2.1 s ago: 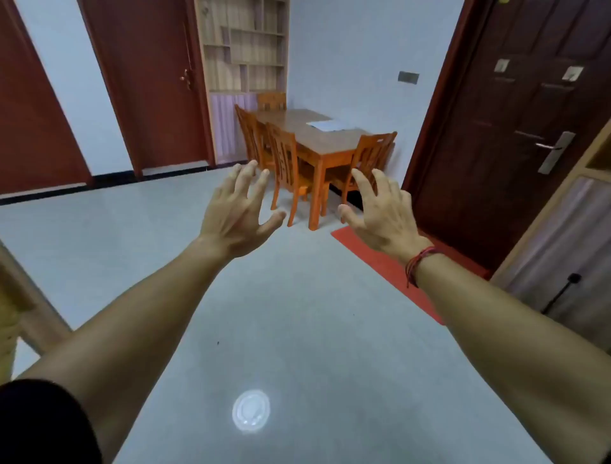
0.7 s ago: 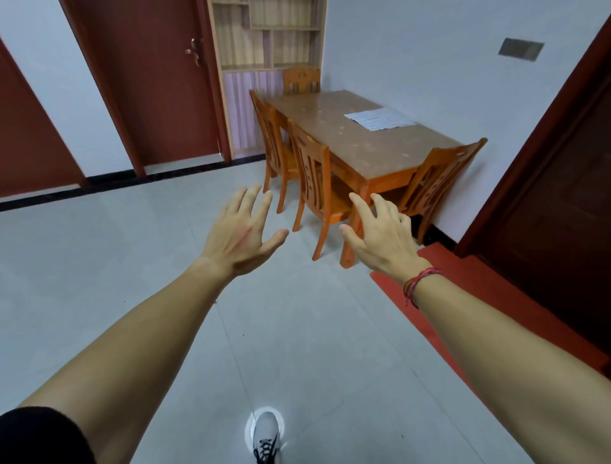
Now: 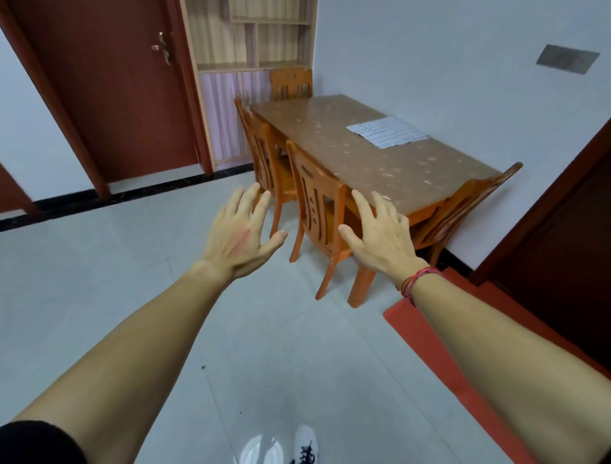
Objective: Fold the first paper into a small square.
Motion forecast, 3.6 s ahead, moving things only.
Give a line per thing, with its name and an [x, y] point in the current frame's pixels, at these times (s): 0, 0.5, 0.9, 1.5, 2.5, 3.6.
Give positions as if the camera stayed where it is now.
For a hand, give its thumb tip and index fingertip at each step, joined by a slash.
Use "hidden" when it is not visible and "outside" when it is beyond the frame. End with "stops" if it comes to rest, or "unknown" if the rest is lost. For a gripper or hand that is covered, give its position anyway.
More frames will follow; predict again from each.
left hand: [283, 228]/[262, 195] [313, 158]/[299, 138] [340, 137]/[332, 121] [363, 115]/[360, 106] [377, 122]/[372, 116] [381, 143]/[379, 139]
right hand: [345, 222]/[358, 190] [357, 164]/[371, 145] [375, 149]/[389, 135] [391, 126]/[406, 115] [398, 133]/[408, 127] [382, 146]/[388, 141]

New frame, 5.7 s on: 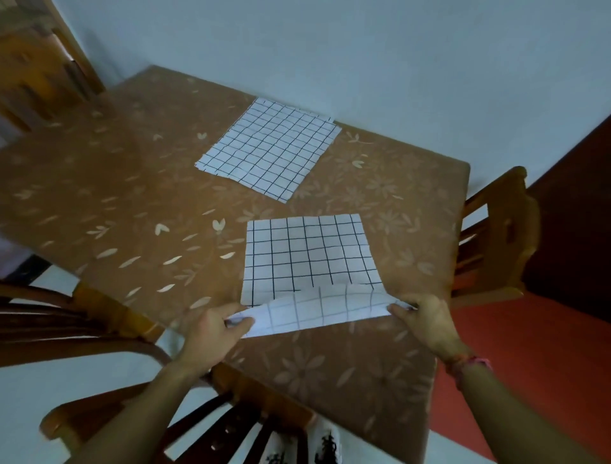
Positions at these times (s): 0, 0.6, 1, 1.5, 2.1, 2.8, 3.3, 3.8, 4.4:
white grid-patterned paper sheet: [310, 273] [314, 286] [309, 273] [308, 272] [306, 276] stops
left hand: [251, 320]/[245, 326] [247, 280]/[240, 286] [251, 251]/[247, 253] [274, 282]/[271, 269] [303, 355]/[302, 328] [285, 354]/[277, 327] [272, 349]/[258, 327] [304, 365]/[302, 324] [296, 362]/[286, 323]
right hand: [391, 307]/[403, 316] [380, 290]/[400, 299] [375, 297]/[376, 293] [370, 287]/[372, 287] [359, 299]/[366, 281] [342, 348]/[352, 323] [353, 328]/[373, 306] [298, 349]/[306, 326] [294, 349]/[319, 335]

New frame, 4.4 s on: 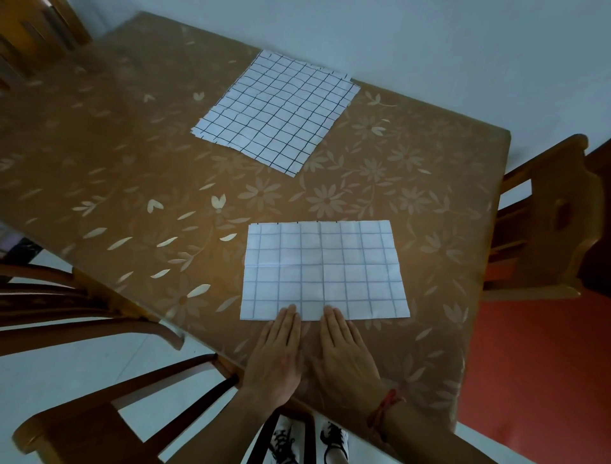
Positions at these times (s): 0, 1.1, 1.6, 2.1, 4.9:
white grid-patterned paper sheet: [323, 270] [322, 270] [321, 269] [322, 270] [336, 294]
left hand: [305, 360]/[294, 317] [263, 352]/[249, 323] [292, 338]/[286, 305] [296, 346]/[294, 311] [283, 323]/[277, 331]
right hand: [303, 351]/[330, 331] [373, 337]/[397, 310] [392, 271]/[398, 277] [388, 251]/[390, 264] [383, 308]/[402, 317]

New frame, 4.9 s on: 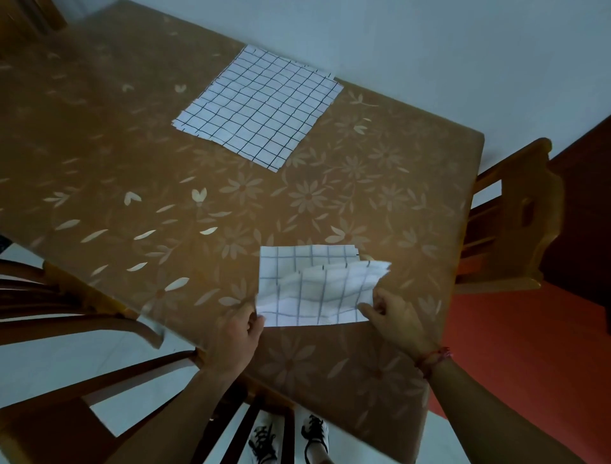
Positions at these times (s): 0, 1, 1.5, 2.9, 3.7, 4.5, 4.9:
left hand: [262, 316]/[255, 324] [263, 309]/[260, 294] [268, 282]/[261, 258] [294, 359]/[296, 325] [271, 357]/[268, 327] stops
right hand: [360, 301]/[378, 309] [364, 301]/[368, 284] [281, 288]/[287, 258] [289, 356]/[302, 317] [354, 354]/[366, 328] [360, 273]/[362, 279] [346, 263]/[346, 261]

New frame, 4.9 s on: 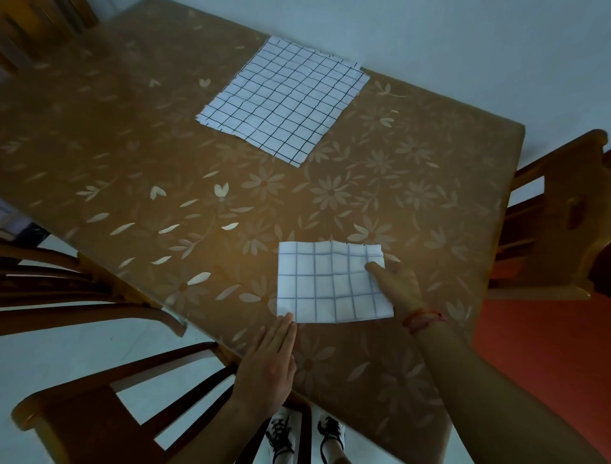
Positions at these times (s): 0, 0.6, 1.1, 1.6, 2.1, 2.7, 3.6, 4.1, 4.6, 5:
white grid-patterned paper sheet: [333, 281] [351, 282] [349, 293] [341, 310] [334, 318] [334, 301] stops
left hand: [292, 357]/[291, 327] [301, 343]/[299, 317] [320, 344]/[319, 309] [297, 359]/[307, 327] [288, 354]/[291, 325] [293, 314]/[286, 292] [296, 303]/[297, 278] stops
right hand: [370, 262]/[370, 260] [387, 279]/[389, 287] [366, 326]/[361, 320] [379, 335]/[384, 320] [376, 347]/[370, 331] [371, 329]/[378, 294] [303, 300]/[310, 275] [345, 312]/[362, 279] [348, 315]/[365, 283] [350, 288]/[358, 263]

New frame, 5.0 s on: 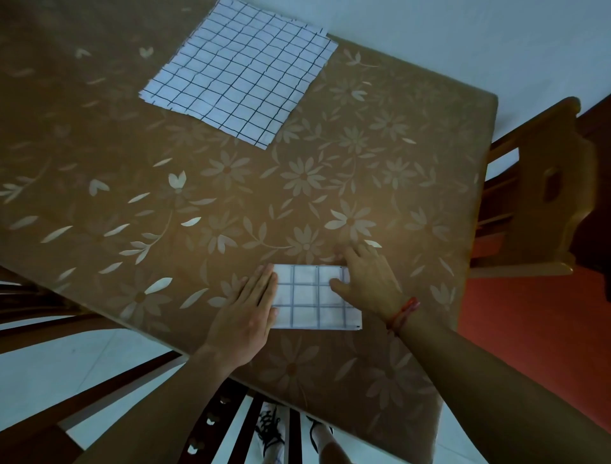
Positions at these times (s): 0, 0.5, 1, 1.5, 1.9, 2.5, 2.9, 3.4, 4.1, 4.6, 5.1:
white grid-patterned paper sheet: [313, 297] [314, 297] [319, 287] [322, 304] [308, 313] [301, 310] [301, 306] [291, 304] [295, 307] stops
left hand: [274, 303]/[270, 273] [274, 303]/[271, 272] [279, 315]/[282, 283] [291, 337]/[298, 316] [283, 341]/[286, 335] [272, 336]/[267, 327] [275, 327]/[277, 299] [273, 324]/[270, 295] [272, 325]/[267, 297] [274, 327]/[274, 291] [274, 310]/[282, 276]
right hand: [332, 281]/[338, 253] [333, 275]/[338, 281] [348, 280]/[350, 282] [346, 318]/[339, 308] [357, 343]/[342, 328] [328, 317]/[337, 317] [323, 309]/[323, 279] [288, 305]/[288, 276] [308, 318]/[312, 279] [312, 319]/[319, 284] [312, 315]/[308, 266]

